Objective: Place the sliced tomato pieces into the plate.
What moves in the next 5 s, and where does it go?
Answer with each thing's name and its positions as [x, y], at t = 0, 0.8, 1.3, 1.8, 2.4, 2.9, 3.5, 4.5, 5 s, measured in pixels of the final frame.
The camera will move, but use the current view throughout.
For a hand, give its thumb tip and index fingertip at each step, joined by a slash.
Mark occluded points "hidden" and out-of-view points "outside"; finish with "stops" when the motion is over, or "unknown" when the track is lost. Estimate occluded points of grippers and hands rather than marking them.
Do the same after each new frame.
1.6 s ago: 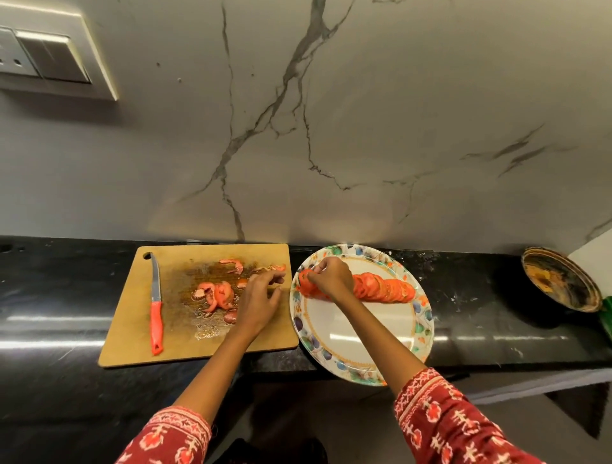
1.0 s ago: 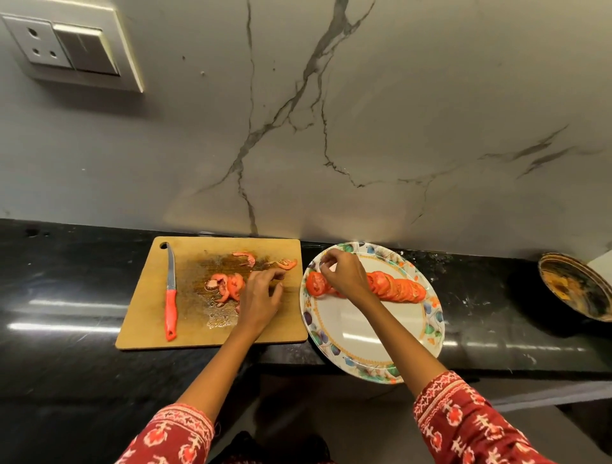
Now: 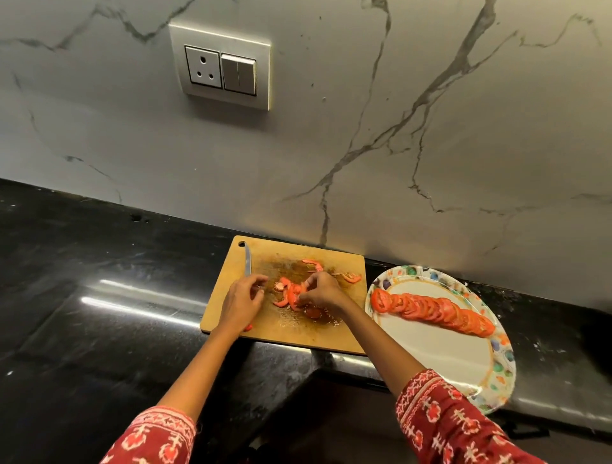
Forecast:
round tomato slice: [295, 293] [295, 278] [271, 277] [286, 277] [362, 288] [381, 301] [390, 299] [387, 299] [383, 299]
small tomato slice: hidden hidden hidden hidden [395, 307] [426, 314] [426, 312] [390, 287] [401, 290]
left hand: [261, 292]/[268, 278] [293, 279]/[295, 274] [268, 279]/[269, 267] [281, 280]/[283, 272] [356, 293]/[359, 289] [371, 303]/[371, 297] [383, 298]/[381, 286] [389, 311]/[377, 282] [388, 311]/[381, 283]
right hand: [298, 301]/[304, 291] [303, 277]/[298, 268] [311, 280]/[308, 271] [294, 282]/[292, 278] [396, 312]/[395, 303] [426, 316]/[427, 308] [426, 314]/[425, 308] [394, 282]/[395, 284] [405, 292]/[405, 289]

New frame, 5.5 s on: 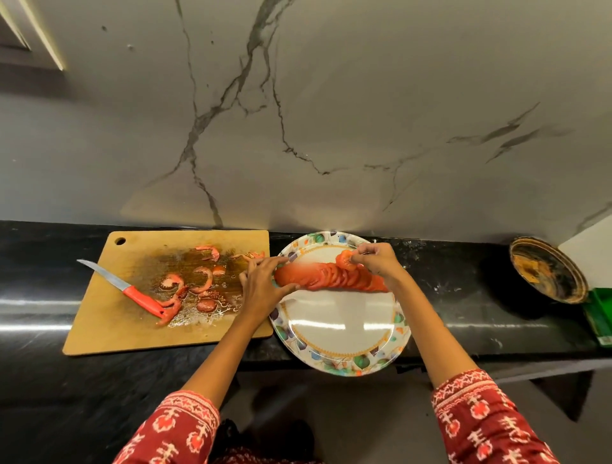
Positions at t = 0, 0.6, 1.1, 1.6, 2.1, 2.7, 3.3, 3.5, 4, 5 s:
small tomato slice: [346, 259] [302, 265] [289, 270] [280, 276] hidden hidden hidden hidden hidden hidden
thin orange tomato piece: [256, 255] [256, 255] [256, 255] [256, 255] [256, 255] [256, 255] [248, 257] [242, 260] [238, 266] [280, 272]
left hand: [299, 285]/[285, 257] [278, 288]/[264, 257] [280, 283]/[269, 256] [279, 285]/[270, 264] [290, 288]/[277, 268] [254, 274]/[249, 268] [124, 293]/[125, 283] [128, 295]/[131, 285] [153, 286]/[157, 276] [189, 287]/[196, 275]
right hand: [351, 263]/[352, 259] [306, 267]/[308, 263] [291, 261]/[292, 262] [311, 251]/[309, 256] [384, 269]/[380, 265] [329, 250]/[326, 245] [252, 257]/[250, 249] [247, 259]/[246, 257] [240, 270]/[240, 254] [281, 267]/[289, 271]

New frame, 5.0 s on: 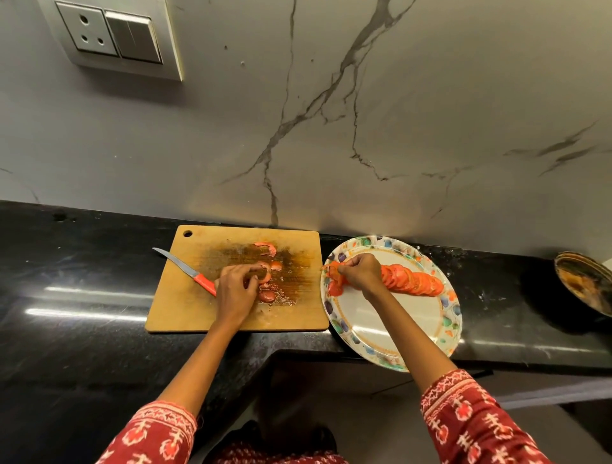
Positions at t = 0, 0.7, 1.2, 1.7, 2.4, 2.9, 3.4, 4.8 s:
curled tomato strips: [236, 288] [236, 288] [237, 295] [267, 265] [331, 255] [335, 268] [280, 282] [261, 286]
left hand: [253, 278]/[259, 267] [221, 282]/[228, 272] [193, 291]/[199, 277] [201, 289]/[206, 277] [231, 281]/[239, 271] [239, 287]/[247, 275] [240, 285]/[247, 273] [229, 286]/[237, 274]
right hand: [335, 265]/[341, 269] [295, 273]/[296, 269] [236, 296]/[228, 286] [270, 276]/[267, 268] [328, 258]/[335, 233] [331, 275]/[338, 250] [275, 292]/[273, 264] [286, 274]/[289, 264]

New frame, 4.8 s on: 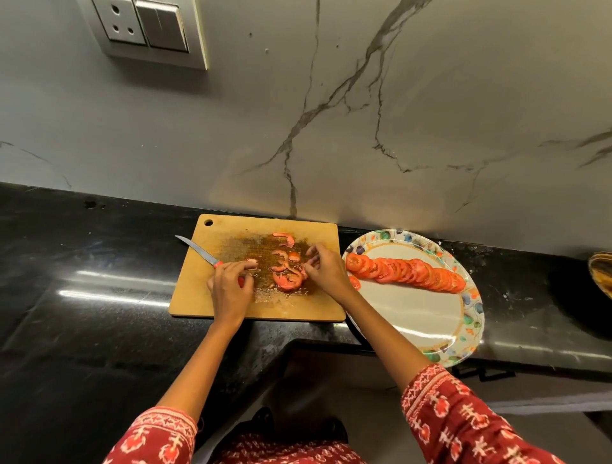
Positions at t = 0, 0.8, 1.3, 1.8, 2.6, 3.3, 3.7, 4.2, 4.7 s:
small red tomato slice: [355, 282] [355, 282] [355, 282] [355, 282] [355, 282] [355, 282] [348, 282] [353, 284] [356, 266]
small tomato chunk: [295, 256] [295, 256] [291, 254] [360, 259] [352, 262] [353, 261] hidden hidden hidden
left hand: [248, 275]/[256, 263] [248, 263]/[247, 255] [247, 265]/[248, 256] [267, 267]/[270, 258] [307, 269]/[310, 259] [335, 266]/[347, 257] [343, 258]/[349, 244] [348, 261]/[352, 251] [336, 257]/[339, 248]
right hand: [304, 265]/[307, 255] [311, 259]/[305, 251] [291, 256]/[290, 247] [357, 262]/[356, 259] [353, 255]/[356, 252] [367, 287]/[367, 288] [347, 281]/[353, 274] [349, 289]/[355, 283] [354, 259]/[352, 255]

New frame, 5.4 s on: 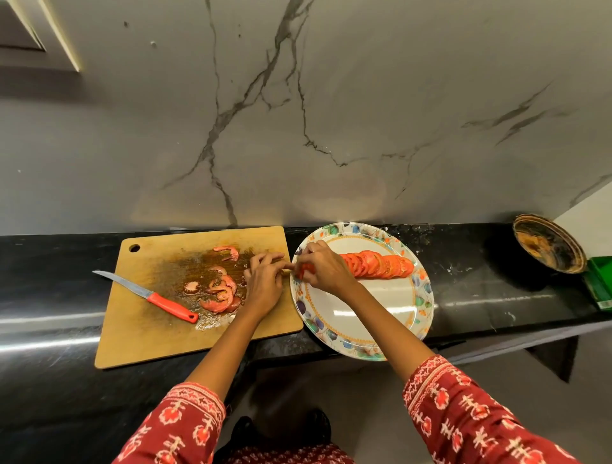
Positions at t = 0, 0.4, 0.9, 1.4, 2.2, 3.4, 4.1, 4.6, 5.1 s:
tomato end piece: hidden hidden hidden hidden hidden [215, 292] [229, 287] [329, 285] [433, 279]
left hand: [279, 272]/[293, 263] [265, 271]/[276, 261] [168, 296]/[179, 280] [167, 307]/[174, 290] [171, 304]/[180, 288] [183, 303]/[190, 306] [220, 289]/[226, 287] [323, 284]/[324, 283] [404, 279]/[402, 258]
right hand: [297, 272]/[296, 269] [302, 267]/[299, 262] [253, 276]/[253, 268] [223, 300]/[230, 291] [227, 306]/[236, 300] [221, 300]/[214, 288] [227, 290]/[230, 284] [329, 285]/[329, 280] [424, 281]/[429, 279]

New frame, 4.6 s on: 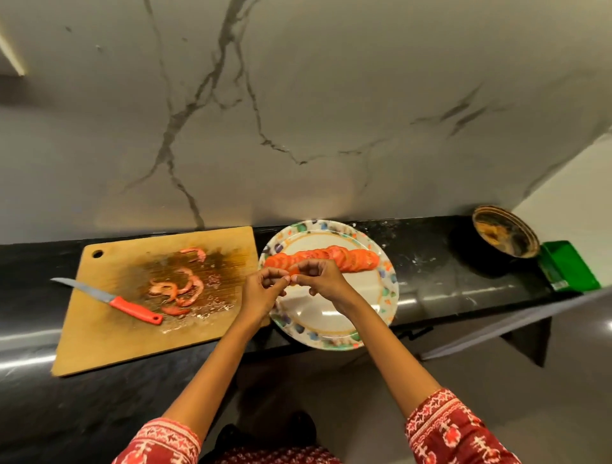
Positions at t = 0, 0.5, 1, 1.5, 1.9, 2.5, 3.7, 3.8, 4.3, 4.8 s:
tomato end piece: [291, 278] [394, 268] [388, 261] [376, 259] [371, 256] stops
left hand: [287, 278]/[287, 277] [367, 270]/[365, 250] [376, 268]/[370, 247] [373, 264]/[365, 246] [369, 268]/[360, 238] [242, 261]/[230, 259] [139, 288]/[147, 268] [143, 288]/[150, 268] [149, 285]/[148, 269] [141, 286]/[139, 270]
right hand: [291, 279]/[291, 274] [387, 271]/[391, 268] [386, 261]/[386, 261] [379, 254]/[375, 257] [380, 258]/[377, 249] [306, 243]/[299, 235] [182, 273]/[181, 270] [180, 271]/[180, 268] [176, 281]/[175, 271] [209, 256]/[205, 246]

